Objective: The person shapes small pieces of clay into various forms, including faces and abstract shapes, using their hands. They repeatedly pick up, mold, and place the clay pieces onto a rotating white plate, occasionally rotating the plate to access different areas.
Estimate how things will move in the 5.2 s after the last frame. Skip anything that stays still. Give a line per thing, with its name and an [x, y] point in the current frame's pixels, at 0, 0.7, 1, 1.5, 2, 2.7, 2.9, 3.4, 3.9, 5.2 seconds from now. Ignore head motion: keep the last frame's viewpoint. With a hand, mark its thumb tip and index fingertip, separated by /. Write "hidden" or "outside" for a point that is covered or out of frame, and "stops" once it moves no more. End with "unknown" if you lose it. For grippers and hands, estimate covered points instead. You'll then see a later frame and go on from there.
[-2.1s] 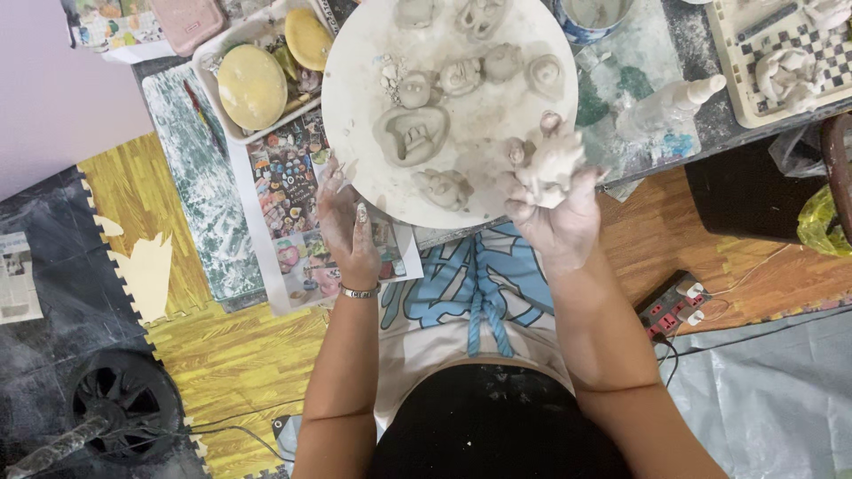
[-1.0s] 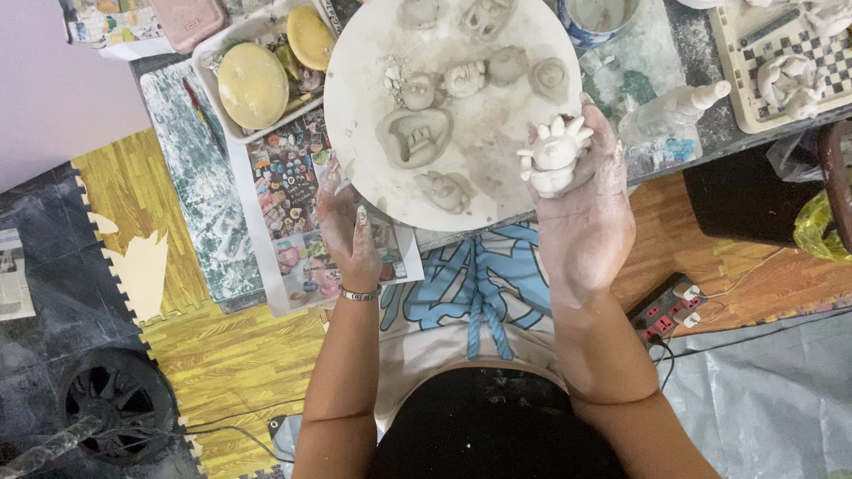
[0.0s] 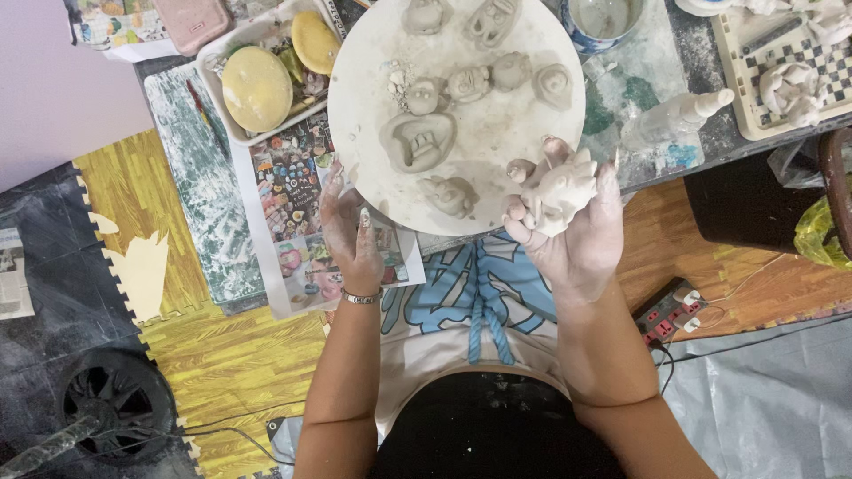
white spiky-headed clay figurine: [560, 193] [541, 195] [538, 179] [546, 171] [510, 147] [505, 111] [502, 112] [499, 121] [497, 121] [491, 123]
left hand: [368, 216]/[338, 176] [366, 215]/[337, 176] [365, 217]/[338, 175] [368, 217]/[339, 178] [379, 215]/[367, 183] [380, 213]/[376, 184] [379, 210]/[377, 182] [381, 211]/[375, 182] [393, 216]/[381, 186] [396, 218]/[384, 186]
right hand: [613, 165]/[554, 156] [594, 212]/[565, 136] [518, 219]/[558, 137] [537, 198]/[557, 125] [477, 156]/[525, 120] [479, 136]/[525, 81] [482, 141]/[528, 79] [485, 141]/[542, 82] [476, 152]/[538, 92] [482, 164]/[528, 115]

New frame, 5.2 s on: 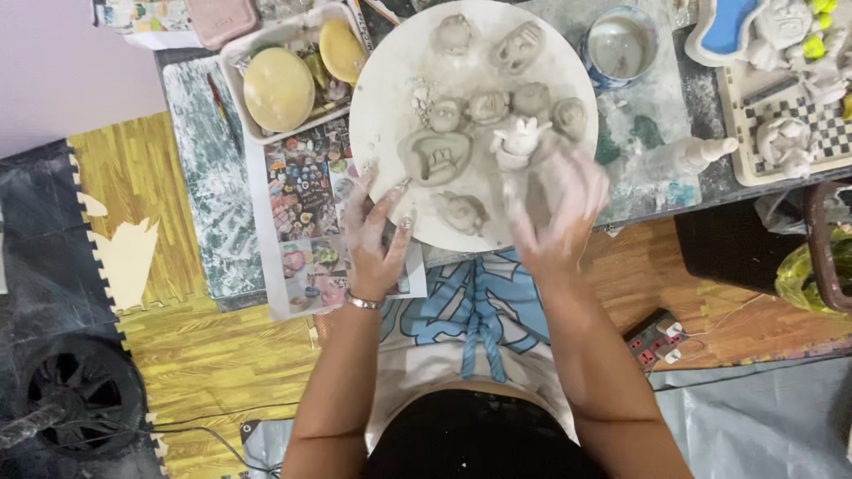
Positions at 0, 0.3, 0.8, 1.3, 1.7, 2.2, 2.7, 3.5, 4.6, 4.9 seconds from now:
left hand: [406, 221]/[397, 189] [411, 223]/[400, 191] [412, 225]/[403, 195] [408, 226]/[381, 185] [406, 234]/[368, 189] [372, 235]/[325, 195] [394, 227]/[358, 182] [369, 232]/[334, 190] [394, 225]/[347, 183] [397, 225]/[351, 181]
right hand: [500, 177]/[551, 134] [456, 244]/[486, 182] [447, 222]/[467, 178] [455, 231]/[486, 168] [496, 229]/[524, 184] [498, 226]/[521, 186] [486, 228]/[515, 180] [478, 235]/[501, 185] [474, 226]/[505, 173] [489, 228]/[505, 173]

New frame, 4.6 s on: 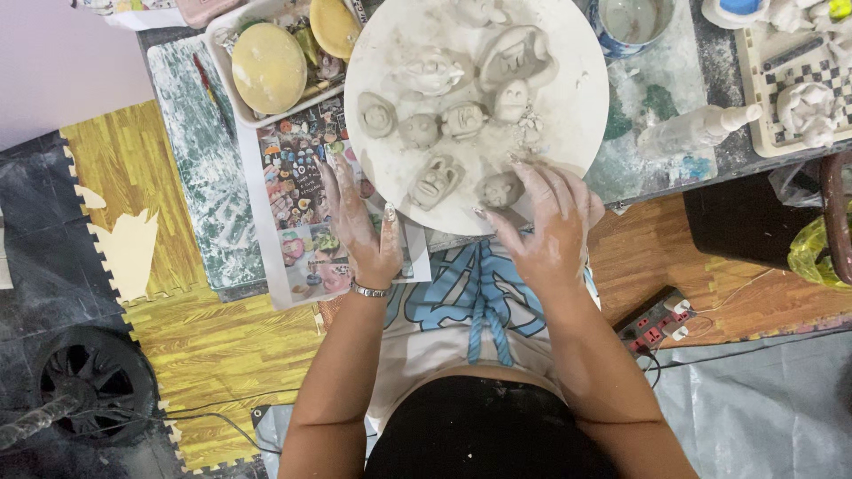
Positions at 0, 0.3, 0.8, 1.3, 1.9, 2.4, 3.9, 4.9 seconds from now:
white spiky-headed clay figurine: [430, 71] [430, 71] [430, 71] [430, 71] [430, 71] [430, 71] [430, 71] [514, 152]
left hand: [392, 205]/[341, 162] [394, 206]/[345, 160] [396, 203]/[348, 158] [402, 206]/[358, 160] [409, 229]/[378, 187] [389, 215]/[355, 171] [411, 211]/[360, 160] [400, 211]/[359, 162]
right hand: [475, 205]/[508, 147] [491, 206]/[508, 147] [486, 190]/[512, 134] [486, 195]/[521, 132] [534, 186]/[585, 132] [512, 198]/[554, 138] [498, 178]/[537, 118] [507, 135]/[526, 101]

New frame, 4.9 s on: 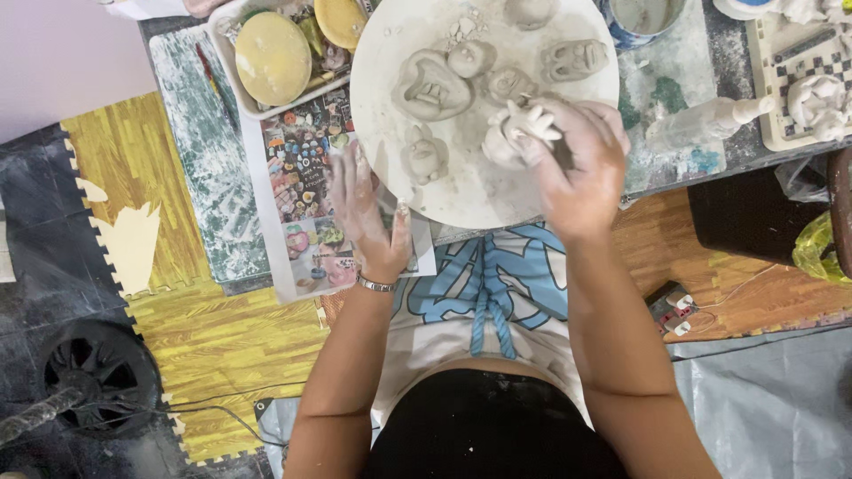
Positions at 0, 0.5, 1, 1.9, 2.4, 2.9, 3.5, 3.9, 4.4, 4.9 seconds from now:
white spiky-headed clay figurine: [519, 134] [577, 286] [600, 345] [594, 348] [597, 344] [546, 362] [572, 331] [600, 341] [595, 353] [600, 367]
left hand: [402, 203]/[360, 153] [523, 323]/[514, 230] [535, 373]/[529, 277] [524, 369]/[550, 302] [517, 334]/[558, 331] [493, 293]/[555, 327] [503, 292]/[576, 298] [525, 350]/[554, 316] [553, 382]/[524, 309] [557, 382]/[529, 312]
right hand: [511, 123]/[531, 87] [604, 312]/[608, 246] [638, 391]/[630, 295] [613, 386]/[635, 285] [646, 372]/[632, 260] [658, 430]/[560, 304] [673, 379]/[593, 258] [637, 376]/[605, 273] [645, 394]/[611, 280] [651, 420]/[616, 312]

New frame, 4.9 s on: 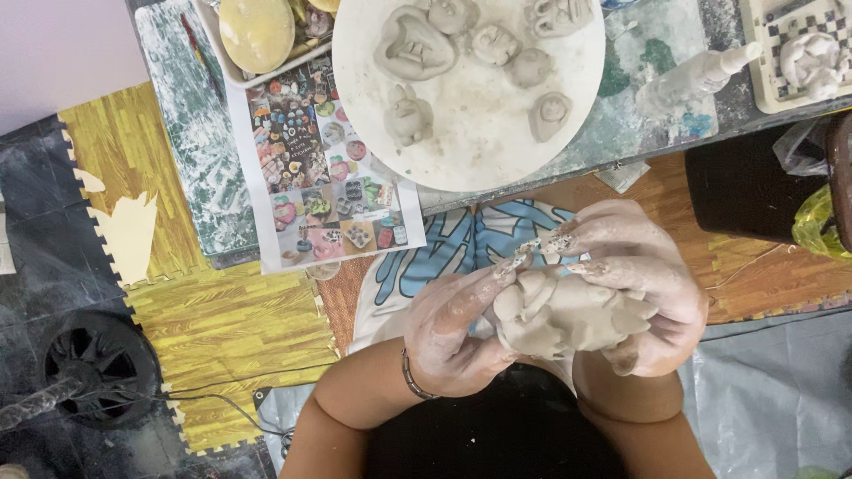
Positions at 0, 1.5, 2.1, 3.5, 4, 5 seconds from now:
white spiky-headed clay figurine: [570, 313] [547, 264] [527, 137] [524, 27] stops
left hand: [536, 342]/[504, 268] [511, 302]/[508, 243] [400, 258]/[434, 236] [422, 189]/[401, 144] [405, 181]/[361, 133] [376, 211]/[335, 167]
right hand: [623, 367]/[590, 264] [521, 320]/[549, 208] [504, 174]/[524, 94] [535, 174]/[592, 106] [537, 179]/[589, 112] [570, 162]/[637, 113]

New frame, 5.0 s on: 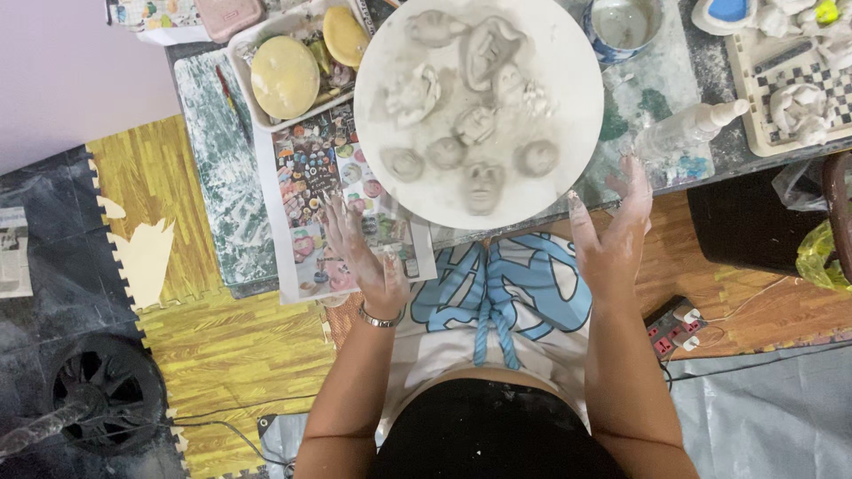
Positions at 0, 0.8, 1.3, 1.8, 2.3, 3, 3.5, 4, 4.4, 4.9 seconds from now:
left hand: [389, 248]/[351, 207] [466, 259]/[429, 212] [403, 189]/[351, 147] [409, 189]/[360, 147] [412, 199]/[367, 149] [370, 200]/[345, 153] [368, 204]/[348, 163] [350, 205]/[332, 175] [358, 205]/[338, 171] [374, 203]/[353, 166]
right hand: [572, 203]/[633, 161] [563, 204]/[603, 165] [500, 210]/[528, 161] [495, 202]/[515, 158] [502, 197]/[523, 159] [535, 197]/[550, 167] [529, 199]/[552, 162] [514, 210]/[543, 165] [462, 247]/[465, 181] [441, 235]/[442, 176]

